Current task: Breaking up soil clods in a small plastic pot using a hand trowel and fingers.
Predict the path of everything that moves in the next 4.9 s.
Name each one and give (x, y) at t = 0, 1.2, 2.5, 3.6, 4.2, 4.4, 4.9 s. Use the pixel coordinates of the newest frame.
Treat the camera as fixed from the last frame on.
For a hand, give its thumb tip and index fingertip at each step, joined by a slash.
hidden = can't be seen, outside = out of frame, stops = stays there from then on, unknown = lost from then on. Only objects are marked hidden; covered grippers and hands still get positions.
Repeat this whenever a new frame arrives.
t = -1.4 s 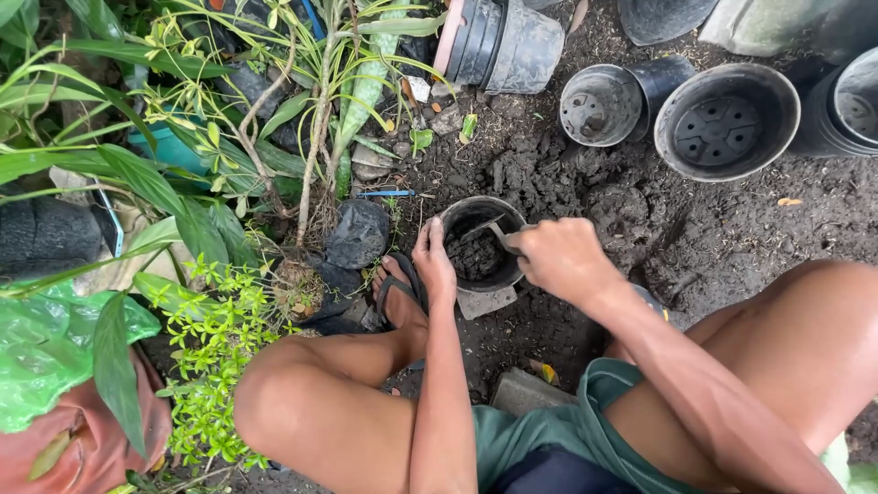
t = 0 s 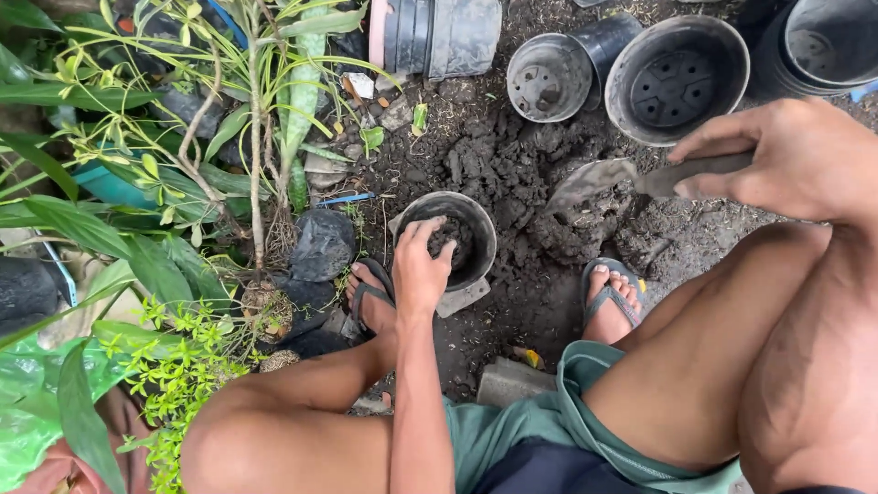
metal hand trowel: (639, 184) (630, 196) (498, 215) (514, 214) (476, 265) (479, 252) (494, 234)
left hand: (451, 243)/(441, 219) (511, 288)/(526, 271) (403, 221)/(395, 204) (441, 225)/(439, 207) (444, 231)/(415, 193) (443, 235)/(411, 185) (441, 267)/(431, 270)
right hand: (685, 189)/(676, 161) (678, 199)/(663, 170) (541, 235)/(525, 211) (551, 233)/(538, 212) (515, 284)/(503, 260) (525, 272)/(503, 245) (550, 254)/(515, 231)

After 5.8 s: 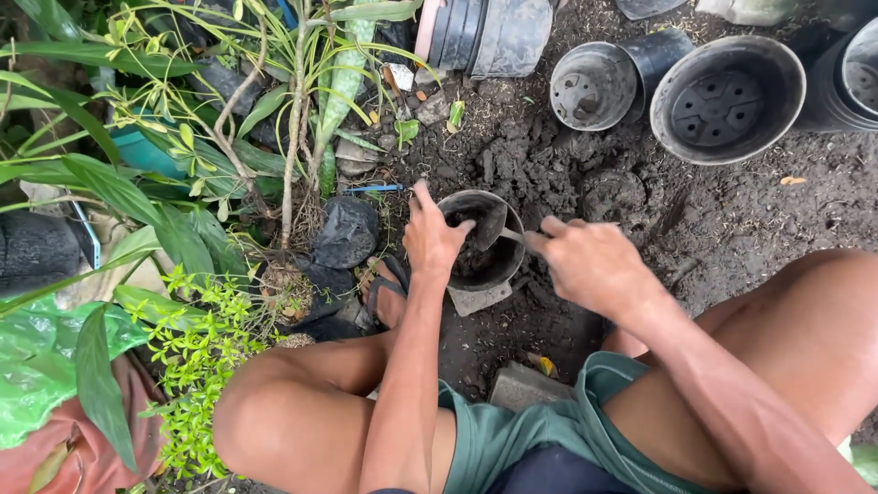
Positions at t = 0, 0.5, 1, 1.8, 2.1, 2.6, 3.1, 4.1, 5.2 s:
metal hand trowel: (513, 236) (510, 245) (509, 236) (502, 239) (520, 239) (502, 250) (611, 192) (675, 153) (666, 101)
left hand: (470, 227)/(423, 186) (469, 230)/(421, 174) (455, 222)/(414, 178) (454, 208)/(441, 186) (448, 191)/(454, 187) (426, 180)/(451, 191) (533, 189)/(543, 190) (614, 271)/(616, 270) (519, 227)/(487, 204)
right hand: (560, 257)/(533, 252) (552, 267)/(532, 251) (543, 262)/(534, 253) (527, 267)/(518, 245) (545, 267)/(538, 237) (550, 280)/(532, 269) (672, 216)/(627, 190) (734, 187)/(688, 165) (709, 148)/(706, 91)

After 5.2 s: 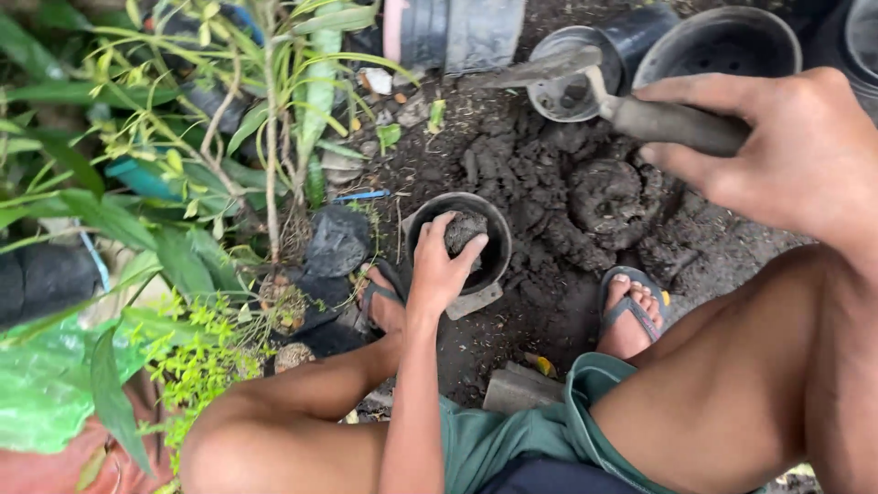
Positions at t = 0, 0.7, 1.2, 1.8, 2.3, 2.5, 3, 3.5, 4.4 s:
metal hand trowel: (605, 102) (562, 173) (527, 234) (484, 248) (463, 264) (464, 269) (450, 270) (458, 273) (442, 276)
dark soil clod: (465, 233) (456, 256) (467, 251) hidden hidden hidden hidden hidden hidden
left hand: (483, 236)/(455, 211) (453, 253)/(462, 228) (459, 270)/(466, 227) (428, 252)/(408, 192) (420, 268)/(407, 208) (421, 270)/(406, 211) (406, 266)/(410, 213) (406, 264)/(405, 210) (413, 255)/(405, 203)
right hand: (654, 150)/(648, 88) (614, 216)/(603, 164) (579, 256)/(555, 229) (525, 270)/(506, 240) (512, 287)/(486, 261) (508, 291)/(488, 265) (493, 289)/(467, 266) (508, 294)/(479, 269) (480, 296)/(476, 292)

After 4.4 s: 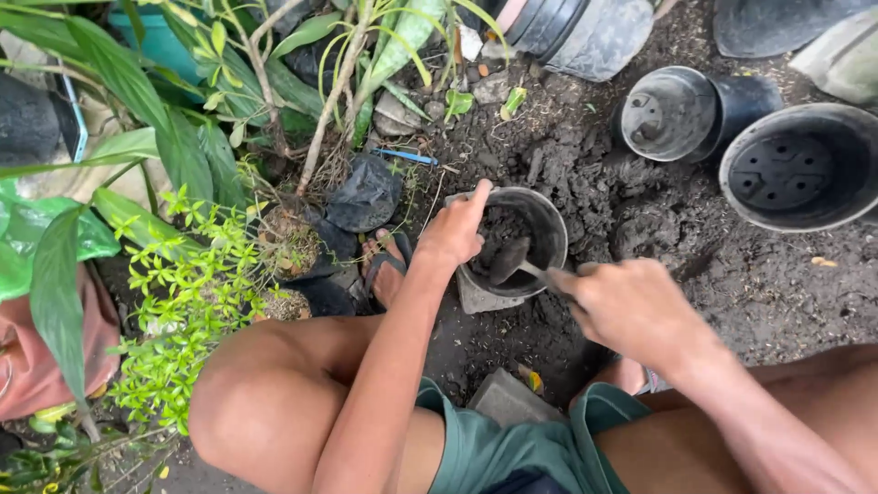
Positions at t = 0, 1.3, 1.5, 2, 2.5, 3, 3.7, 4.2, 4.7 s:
metal hand trowel: (535, 272) (560, 277) (576, 276) (547, 262) (543, 259) (548, 261) (553, 274) (550, 274) (583, 264)
right hand: (576, 306)/(569, 299) (585, 314)/(573, 291) (627, 316)/(614, 291) (587, 293)/(561, 262) (584, 284)/(558, 260) (591, 295)/(571, 273) (603, 315)/(587, 293) (583, 311)/(574, 287) (620, 311)/(615, 291)

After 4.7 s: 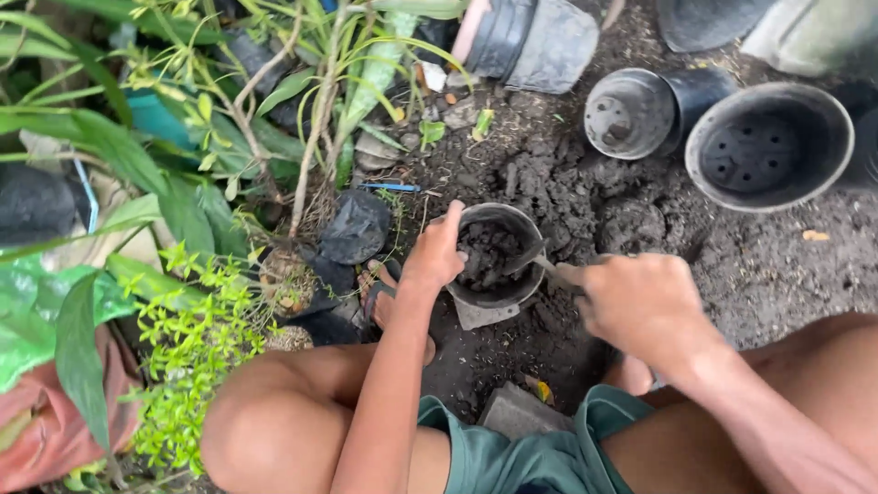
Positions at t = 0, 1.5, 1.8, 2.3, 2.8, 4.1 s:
metal hand trowel: (547, 266) (509, 286) (506, 284) (510, 268) (523, 265) (490, 287)
left hand: (464, 256)/(458, 207) (446, 264)/(459, 214) (443, 260)/(457, 214) (444, 260)/(458, 214) (449, 253)/(457, 212) (446, 215)/(452, 210)
right hand: (586, 307)/(581, 289) (558, 292)/(523, 283) (558, 290)/(518, 280) (558, 281)/(514, 263) (582, 283)/(549, 268) (506, 331)/(504, 299)

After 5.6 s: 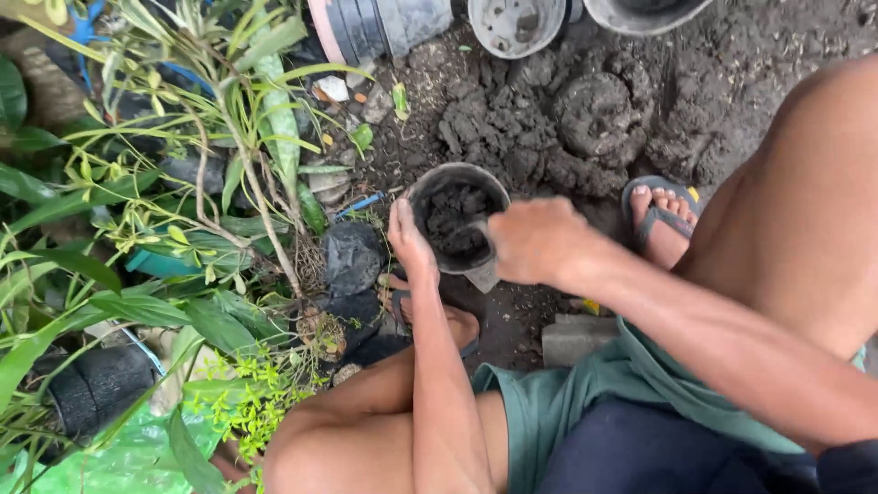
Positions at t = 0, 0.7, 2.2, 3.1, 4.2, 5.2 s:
metal hand trowel: (481, 228) (478, 234) (460, 210) (459, 222) (448, 223) (469, 229)
left hand: (401, 199)/(396, 197) (396, 209)/(403, 197) (387, 219)/(400, 206) (386, 224)/(395, 209) (392, 224)/(402, 216) (395, 222)/(408, 212)
right hand: (511, 261)/(523, 258) (509, 259)/(526, 256) (487, 231)/(519, 214) (491, 247)/(501, 228) (489, 237)/(478, 216) (495, 246)/(497, 232)

